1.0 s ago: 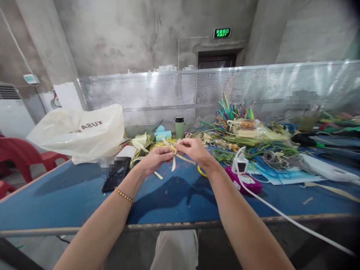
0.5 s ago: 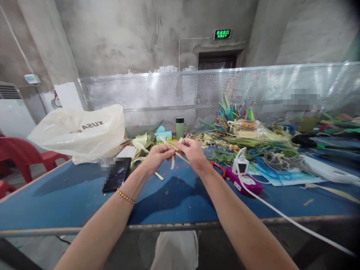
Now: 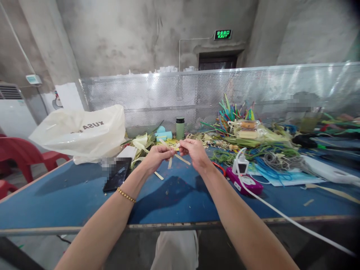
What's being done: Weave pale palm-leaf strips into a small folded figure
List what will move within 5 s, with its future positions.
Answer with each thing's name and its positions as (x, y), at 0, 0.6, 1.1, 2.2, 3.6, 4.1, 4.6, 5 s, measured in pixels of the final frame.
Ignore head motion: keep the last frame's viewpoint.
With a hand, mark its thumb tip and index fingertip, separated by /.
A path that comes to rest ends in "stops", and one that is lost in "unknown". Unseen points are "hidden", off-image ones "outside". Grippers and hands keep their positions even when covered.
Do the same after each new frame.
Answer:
pale woven palm-leaf figure: (175, 149) (175, 157) (173, 153) (169, 149) (172, 146) (172, 146) stops
left hand: (176, 152)/(174, 155) (179, 163)/(180, 167) (176, 154)/(175, 159) (168, 149)/(167, 150) (173, 149)/(173, 150) (173, 150)/(171, 149) (168, 148)/(166, 149) (168, 148)/(166, 150)
right hand: (178, 140)/(180, 147) (174, 147)/(175, 151) (173, 148)/(172, 149) (171, 149)/(168, 150) (172, 146)/(176, 148) (171, 146)/(176, 150) (173, 150)/(173, 154) (171, 152)/(173, 156)

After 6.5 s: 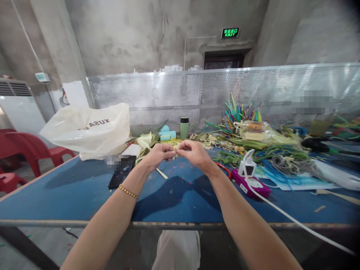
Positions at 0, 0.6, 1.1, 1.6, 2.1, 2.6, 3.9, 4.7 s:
left hand: (178, 155)/(175, 158) (177, 156)/(175, 156) (175, 153)/(173, 153) (174, 152)/(173, 153) (178, 156)/(176, 157) (178, 157)/(176, 157) (177, 166)/(177, 164) (180, 169)/(177, 167)
right hand: (178, 152)/(179, 152) (180, 147)/(180, 151) (181, 150)/(176, 150) (179, 154)/(177, 154) (179, 151)/(180, 152) (181, 154)/(182, 155) (176, 160)/(176, 161) (172, 158)/(172, 158)

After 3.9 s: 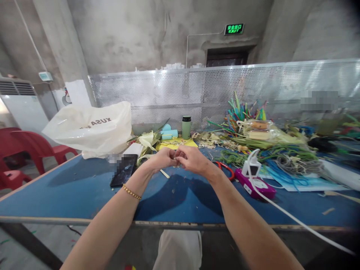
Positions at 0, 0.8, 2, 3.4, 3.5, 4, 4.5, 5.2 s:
pale woven palm-leaf figure: hidden hidden (175, 143) (177, 146) (176, 146) (178, 146) (183, 149) (179, 147)
left hand: (179, 165)/(179, 163) (182, 168)/(180, 166) (177, 145)/(174, 146) (178, 143)/(176, 146) (178, 143)/(175, 146) (180, 144)/(179, 147) (185, 148)/(182, 152) (180, 145)/(177, 147)
right hand: (178, 159)/(178, 160) (174, 157)/(174, 157) (181, 141)/(184, 149) (180, 142)/(182, 148) (180, 142)/(183, 148) (180, 141)/(181, 146) (182, 139)/(187, 145) (181, 146)/(184, 150)

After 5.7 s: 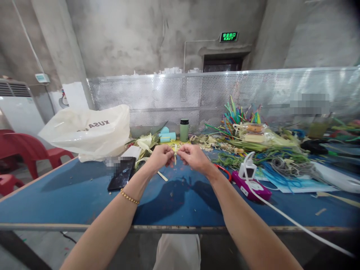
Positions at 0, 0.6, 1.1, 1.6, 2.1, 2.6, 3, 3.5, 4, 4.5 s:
pale woven palm-leaf figure: (175, 151) (176, 151) (177, 150) (180, 151) (183, 153) (182, 153) (183, 155) (176, 151) stops
left hand: (175, 152)/(173, 156) (179, 153)/(175, 156) (178, 155)/(180, 153) (177, 154)/(180, 160) (183, 156)/(184, 162) (185, 150)/(184, 157) (187, 156)/(186, 163) (177, 146)/(178, 155) (181, 155)/(178, 158) (179, 152)/(179, 154)
right hand: (178, 153)/(179, 156) (181, 154)/(179, 155) (179, 150)/(179, 151) (179, 145)/(183, 154) (181, 146)/(184, 150) (179, 146)/(182, 150) (179, 147)/(184, 151) (178, 151)/(182, 157) (180, 150)/(183, 155) (184, 145)/(185, 149)

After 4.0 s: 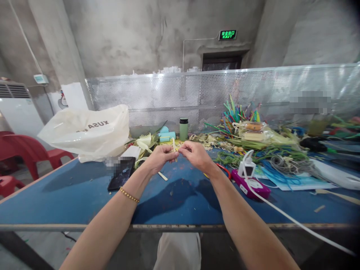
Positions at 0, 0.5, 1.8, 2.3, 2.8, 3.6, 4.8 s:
pale woven palm-leaf figure: (175, 149) (177, 148) (179, 150) (179, 153) (180, 154) (175, 149) (178, 147)
left hand: (181, 154)/(177, 157) (178, 151)/(178, 154) (181, 153)/(180, 157) (183, 154)/(180, 156) (184, 159)/(180, 161) (180, 151)/(174, 155) (179, 150)/(174, 150)
right hand: (179, 149)/(182, 154) (183, 144)/(184, 148) (179, 145)/(179, 152) (178, 148)/(181, 151) (178, 148)/(182, 152) (178, 151)/(180, 156) (175, 150)/(176, 150)

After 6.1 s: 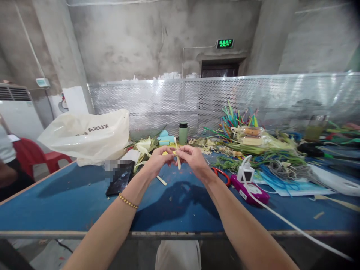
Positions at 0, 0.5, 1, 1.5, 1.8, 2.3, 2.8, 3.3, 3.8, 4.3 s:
left hand: (178, 157)/(173, 157) (175, 158)/(172, 156) (180, 155)/(179, 157) (179, 160)/(177, 163) (177, 161)/(175, 164) (179, 159)/(177, 159) (180, 160)/(176, 161) (180, 158)/(179, 158) (174, 153)/(174, 153) (176, 153)/(174, 156)
right hand: (175, 152)/(178, 155) (177, 150)/(181, 156) (177, 151)/(178, 153) (179, 154)/(178, 151) (179, 155)/(179, 152) (179, 152)/(179, 156) (176, 154)/(181, 156) (179, 151)/(182, 154) (175, 153)/(180, 162) (174, 156)/(177, 162)

